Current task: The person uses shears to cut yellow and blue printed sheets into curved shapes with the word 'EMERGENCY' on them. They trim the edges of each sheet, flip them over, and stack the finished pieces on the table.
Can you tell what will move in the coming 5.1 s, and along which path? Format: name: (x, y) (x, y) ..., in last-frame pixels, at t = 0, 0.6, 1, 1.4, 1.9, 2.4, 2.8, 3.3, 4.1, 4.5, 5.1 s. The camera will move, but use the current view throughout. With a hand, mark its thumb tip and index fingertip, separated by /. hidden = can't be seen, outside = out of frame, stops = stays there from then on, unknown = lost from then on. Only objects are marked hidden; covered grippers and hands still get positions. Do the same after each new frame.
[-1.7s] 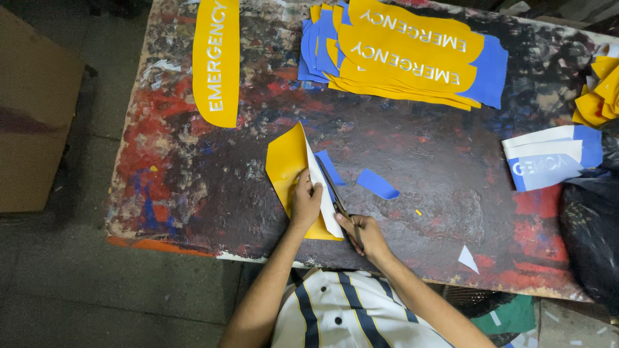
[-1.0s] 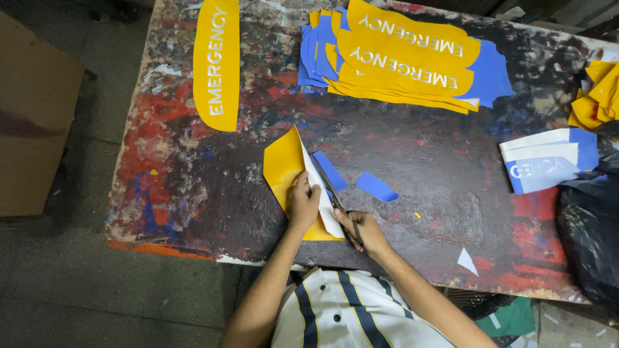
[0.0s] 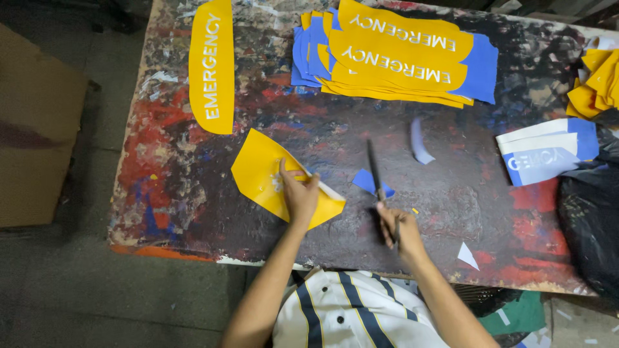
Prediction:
brass-handled shears: (381, 196) (376, 217) (371, 223) (366, 228) (382, 192) (381, 196) (381, 196) (381, 196) (382, 196) (377, 194) (388, 203)
yellow sheet with star emblem: (279, 180) (286, 180) (284, 199) (290, 201) (289, 196) (286, 197) (288, 198) (288, 199) (290, 169) (305, 168) (319, 167)
left hand: (317, 177)/(288, 159) (314, 208)/(311, 196) (307, 194)/(294, 180) (317, 195)/(314, 172) (326, 196)/(318, 177) (323, 197)/(317, 178) (324, 198)/(318, 179) (322, 198)/(316, 178) (276, 170)/(268, 155) (315, 189)/(309, 179) (335, 186)/(326, 181)
right hand: (381, 206)/(385, 227) (378, 227)/(380, 246) (374, 235)/(378, 254) (370, 237)/(377, 256) (396, 238)/(406, 222) (522, 347)/(500, 334) outside/(533, 335) (492, 293)/(468, 264) (387, 228)/(389, 214) (386, 225)/(390, 208) (390, 233)/(396, 231)

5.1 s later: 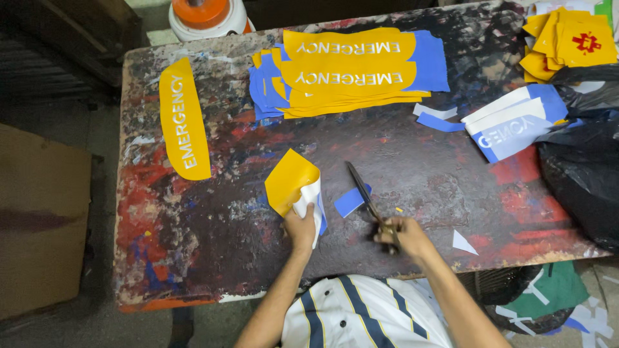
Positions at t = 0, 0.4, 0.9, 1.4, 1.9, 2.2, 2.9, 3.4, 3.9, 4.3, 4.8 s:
brass-handled shears: (371, 207) (378, 245) (362, 238) (357, 231) (353, 228) (348, 219) (345, 218) (432, 203) (438, 193) (433, 191) (433, 193)
yellow sheet with star emblem: (295, 189) (301, 190) (300, 185) (301, 185) (301, 185) (301, 185) (300, 184) (220, 165) (182, 135) stops
left hand: (313, 203)/(305, 200) (319, 196)/(308, 188) (318, 189)/(305, 183) (318, 189)/(304, 183) (317, 189)/(306, 183) (317, 189)/(306, 183) (316, 189)/(305, 183) (193, 159)/(181, 148) (207, 147)/(208, 141) (230, 159)/(218, 145) (331, 93)/(324, 67)
right hand: (376, 237)/(382, 233) (379, 270)/(389, 276) (366, 253)/(376, 266) (355, 241)/(367, 258) (352, 241)/(363, 257) (348, 229)/(357, 246) (343, 229)/(352, 245) (425, 217)/(430, 232) (433, 212)/(445, 218) (432, 220)/(443, 214) (429, 226)/(442, 212)

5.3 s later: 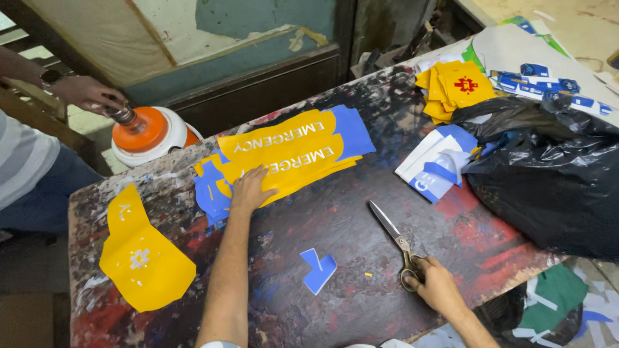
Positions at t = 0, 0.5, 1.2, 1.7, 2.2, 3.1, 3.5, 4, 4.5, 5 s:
brass-handled shears: (399, 243) (401, 243) (401, 246) (399, 244) (401, 250) (414, 255) (435, 280) (402, 326) outside outside
yellow and blue double EMERGENCY sheet: (286, 150) (289, 148) (278, 181) (275, 181) (279, 189) (281, 302) (290, 304) (325, 318) (309, 328) (298, 336)
left hand: (274, 189)/(267, 172) (269, 178)/(266, 177) (254, 213)/(246, 212) (259, 229)/(248, 207) (219, 223)/(217, 217) (329, 327)/(315, 302) (280, 325)/(256, 298) outside/(304, 346) outside outside
right hand: (408, 280)/(414, 260) (406, 282)/(411, 261) (408, 279)/(415, 269) (410, 284)/(414, 269) (409, 285)/(413, 267) (418, 279)/(425, 278) (432, 316)/(436, 312) outside outside outside

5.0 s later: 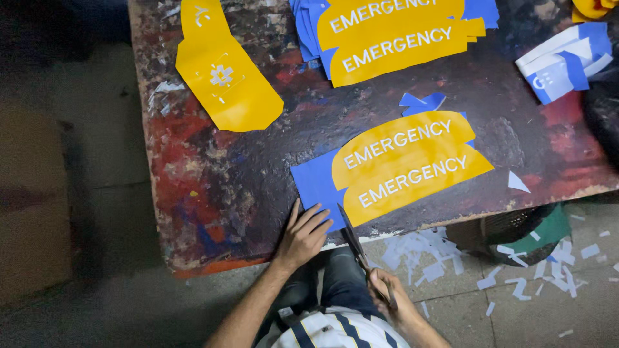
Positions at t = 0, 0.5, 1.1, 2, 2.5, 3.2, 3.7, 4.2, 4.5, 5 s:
brass-handled shears: (363, 259) (360, 254) (355, 251) (351, 253) (346, 242) (341, 235) (338, 221) (332, 220) (326, 214) (324, 211)
left hand: (324, 231)/(330, 221) (326, 231)/(330, 221) (322, 233)/(327, 223) (322, 233)/(327, 224) (322, 233)/(326, 225) (320, 234)/(323, 227) (319, 235)/(321, 228) (317, 235)/(319, 229) (311, 233)/(313, 227) (306, 231)/(310, 224)
right hand: (374, 274)/(373, 289) (369, 270)/(369, 285) (361, 268)/(367, 284) (350, 270)/(361, 285) (345, 257)/(356, 273) (338, 247)/(349, 263) (336, 235)/(341, 253) (332, 232)/(333, 250) (324, 222)/(325, 241) (321, 220)/(320, 239)

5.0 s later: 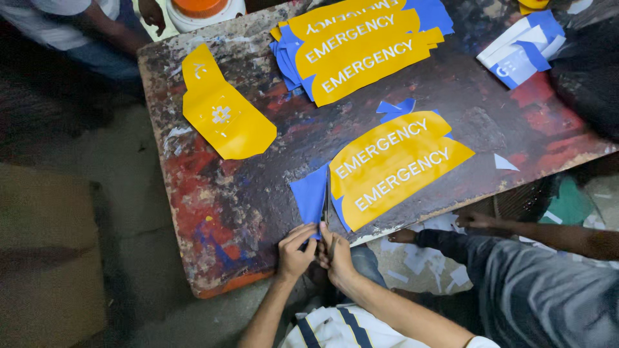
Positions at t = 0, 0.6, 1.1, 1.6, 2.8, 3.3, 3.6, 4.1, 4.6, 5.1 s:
brass-handled shears: (326, 215) (325, 221) (322, 219) (322, 219) (471, 207) (481, 194) (481, 186) (474, 197) (474, 223) (452, 244)
yellow and blue double EMERGENCY sheet: (393, 165) (385, 170) (385, 170) (385, 170) (389, 167) (409, 126) (385, 126) (376, 146) (355, 147) (324, 137)
large blue rectangular offcut: (309, 196) (301, 201) (297, 199) (296, 199) (194, 193) stops
left hand: (311, 235)/(314, 228) (291, 231)/(294, 224) (287, 233)/(290, 227) (289, 233)/(291, 228) (338, 176)/(323, 149) (358, 133)/(364, 124) (331, 149)/(346, 138) (330, 136)/(322, 122) (300, 114)/(301, 111) (363, 201)/(343, 167)
right hand: (324, 223)/(326, 242) (321, 230)/(328, 246) (320, 231)/(327, 250) (319, 228)/(326, 246) (463, 221)/(465, 237) (475, 206)/(478, 219) (476, 198)/(479, 213) (468, 212)/(474, 226) (468, 238)/(471, 252) (449, 262)/(458, 277)

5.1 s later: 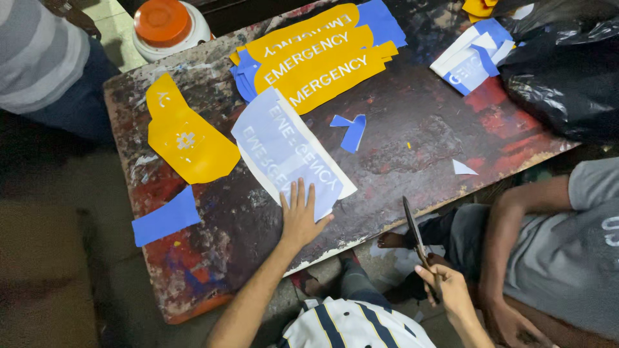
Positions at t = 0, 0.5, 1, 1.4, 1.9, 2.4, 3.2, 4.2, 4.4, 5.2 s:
brass-handled shears: (421, 251) (395, 265) (378, 282) (362, 290) (354, 286) (345, 275) (337, 270) (328, 259) (327, 259) (329, 265)
yellow and blue double EMERGENCY sheet: (289, 155) (294, 176) stops
left hand: (331, 214)/(310, 183) (316, 242)/(311, 226) (317, 247)/(316, 233) (307, 248)/(309, 237) (312, 254)/(307, 238) (307, 252)/(308, 244) (305, 252)/(307, 243) (303, 250)/(305, 243) (303, 250)/(305, 243) (299, 247)/(299, 243)
right hand: (418, 269)/(428, 284) (395, 286)/(407, 302) (378, 307)/(389, 318) (372, 302)/(382, 322) (364, 296)/(367, 315) (353, 286)/(359, 304) (338, 282)/(355, 298) (330, 269)/(343, 287) (328, 271)/(343, 287) (331, 279)/(344, 296)

